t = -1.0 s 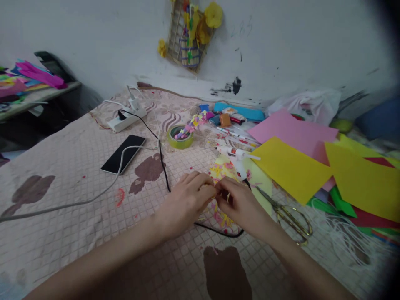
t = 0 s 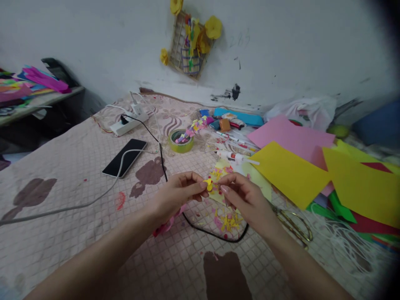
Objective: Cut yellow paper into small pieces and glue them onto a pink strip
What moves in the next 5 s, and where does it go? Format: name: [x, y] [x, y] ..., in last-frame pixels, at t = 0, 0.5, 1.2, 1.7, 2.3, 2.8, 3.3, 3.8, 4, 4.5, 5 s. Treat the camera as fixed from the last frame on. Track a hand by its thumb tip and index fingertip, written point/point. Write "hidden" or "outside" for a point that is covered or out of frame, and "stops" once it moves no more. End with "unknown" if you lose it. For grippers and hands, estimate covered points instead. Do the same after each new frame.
white hot glue gun: [238, 161] [238, 161] [242, 159] [238, 171] [238, 171] [239, 173] [238, 173] [237, 159] [236, 162] stops
red paper tube with pink spiral strip: [168, 223] [168, 223] [168, 223] [168, 223] [168, 223] [168, 223] [168, 223] [168, 223] [168, 223] [170, 206] [169, 204]
small yellow paper flower: [209, 185] [210, 185] [191, 159] [193, 159] [194, 158] [195, 159] [195, 159] [188, 163] [182, 171] [181, 187] [174, 182]
left hand: [209, 184]/[205, 188] [208, 187]/[207, 190] [191, 159]/[189, 163] [193, 160]/[192, 164] [194, 161]/[192, 165] [194, 161]/[192, 164] [195, 161]/[193, 165] [187, 165]/[186, 169] [179, 175]/[179, 176] [175, 190]/[177, 191] [169, 188]/[171, 190]
right hand: [222, 187]/[220, 187] [222, 186]/[221, 190] [233, 168]/[237, 176] [226, 180]/[231, 184] [226, 181]/[230, 184] [227, 182]/[230, 184] [227, 182]/[231, 185] [231, 168]/[236, 174] [243, 173]/[248, 168] [184, 197]/[185, 201] [181, 192]/[183, 196]

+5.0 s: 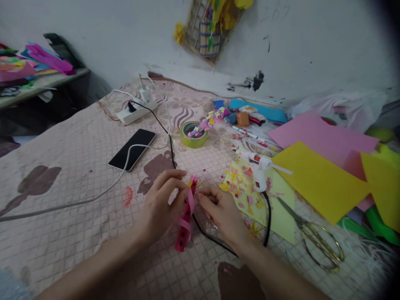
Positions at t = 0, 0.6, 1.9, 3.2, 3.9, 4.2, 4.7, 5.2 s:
red paper tube with pink spiral strip: [187, 213] [185, 215] [188, 222] stops
small yellow paper flower: [189, 183] [183, 183] [188, 189] [197, 196] stops
left hand: [184, 190]/[186, 192] [179, 188]/[180, 191] [184, 196]/[186, 196] [195, 199]/[196, 203] stops
right hand: [196, 194]/[196, 199] [189, 192]/[189, 197] [197, 202]/[199, 210] stops

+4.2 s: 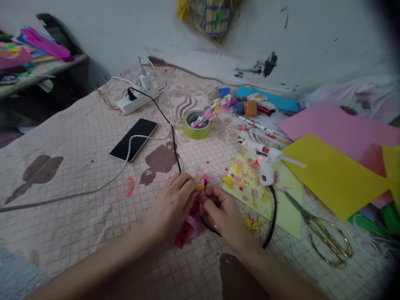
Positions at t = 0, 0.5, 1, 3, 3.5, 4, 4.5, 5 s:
left hand: [199, 192]/[200, 196] [198, 192]/[199, 194] [197, 191]/[199, 194] [196, 190]/[197, 192] [185, 191]/[187, 186] [191, 201]/[193, 190] [194, 194]/[195, 192] [196, 196]/[197, 188]
right hand: [201, 198]/[201, 202] [201, 198]/[201, 203] [200, 198]/[201, 204] [201, 196]/[202, 203] [216, 204]/[216, 204] [223, 221]/[221, 224] [206, 201]/[205, 203] [206, 200]/[208, 200]

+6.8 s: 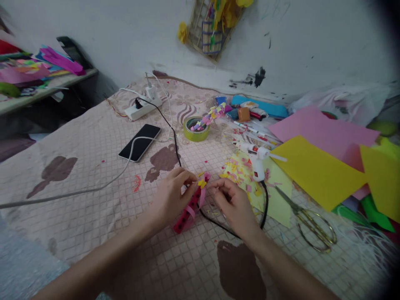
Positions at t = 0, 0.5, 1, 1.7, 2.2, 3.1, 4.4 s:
left hand: [195, 184]/[198, 185] [197, 184]/[200, 186] [185, 179]/[188, 170] [187, 171]/[188, 177] [188, 173]/[192, 171] [192, 179]/[190, 185] [200, 189]/[200, 188]
right hand: [213, 190]/[210, 190] [211, 190]/[206, 190] [219, 190]/[214, 187] [217, 198]/[213, 195] [216, 195]/[213, 196] [206, 193]/[206, 194] [202, 192]/[205, 196]

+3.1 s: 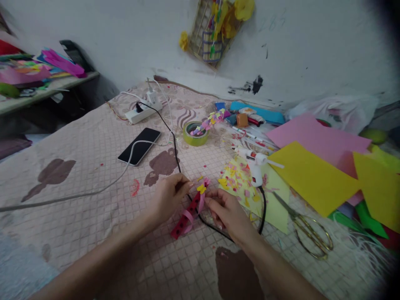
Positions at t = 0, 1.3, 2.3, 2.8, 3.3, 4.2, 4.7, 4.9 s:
left hand: [191, 184]/[190, 190] [199, 194]/[199, 193] [197, 194]/[199, 193] [199, 194]/[200, 194] [197, 193]/[200, 193] [197, 192]/[200, 195] stops

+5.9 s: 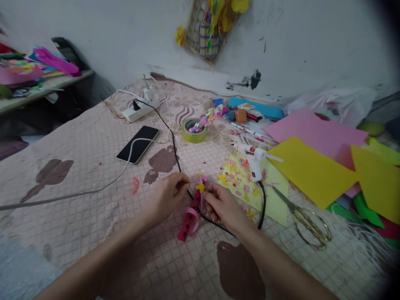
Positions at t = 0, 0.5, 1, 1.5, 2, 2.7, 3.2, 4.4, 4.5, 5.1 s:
small yellow paper flower: hidden hidden hidden hidden hidden hidden [221, 179] [241, 220] stops
left hand: [187, 186]/[192, 186] [181, 190]/[181, 194] [175, 183]/[175, 179] [179, 177]/[179, 173] [177, 176]/[176, 175] [186, 178]/[186, 176] [194, 168]/[196, 162] [234, 218]/[235, 220] [236, 220]/[233, 219] [237, 221]/[237, 220]
right hand: [203, 192]/[205, 197] [239, 218]/[236, 224] [271, 224]/[264, 219] [288, 224]/[281, 219] [289, 226]/[283, 221] [271, 213]/[266, 212] [226, 179]/[222, 176] [252, 217]/[243, 219] [259, 214]/[244, 217] [245, 225]/[245, 228]

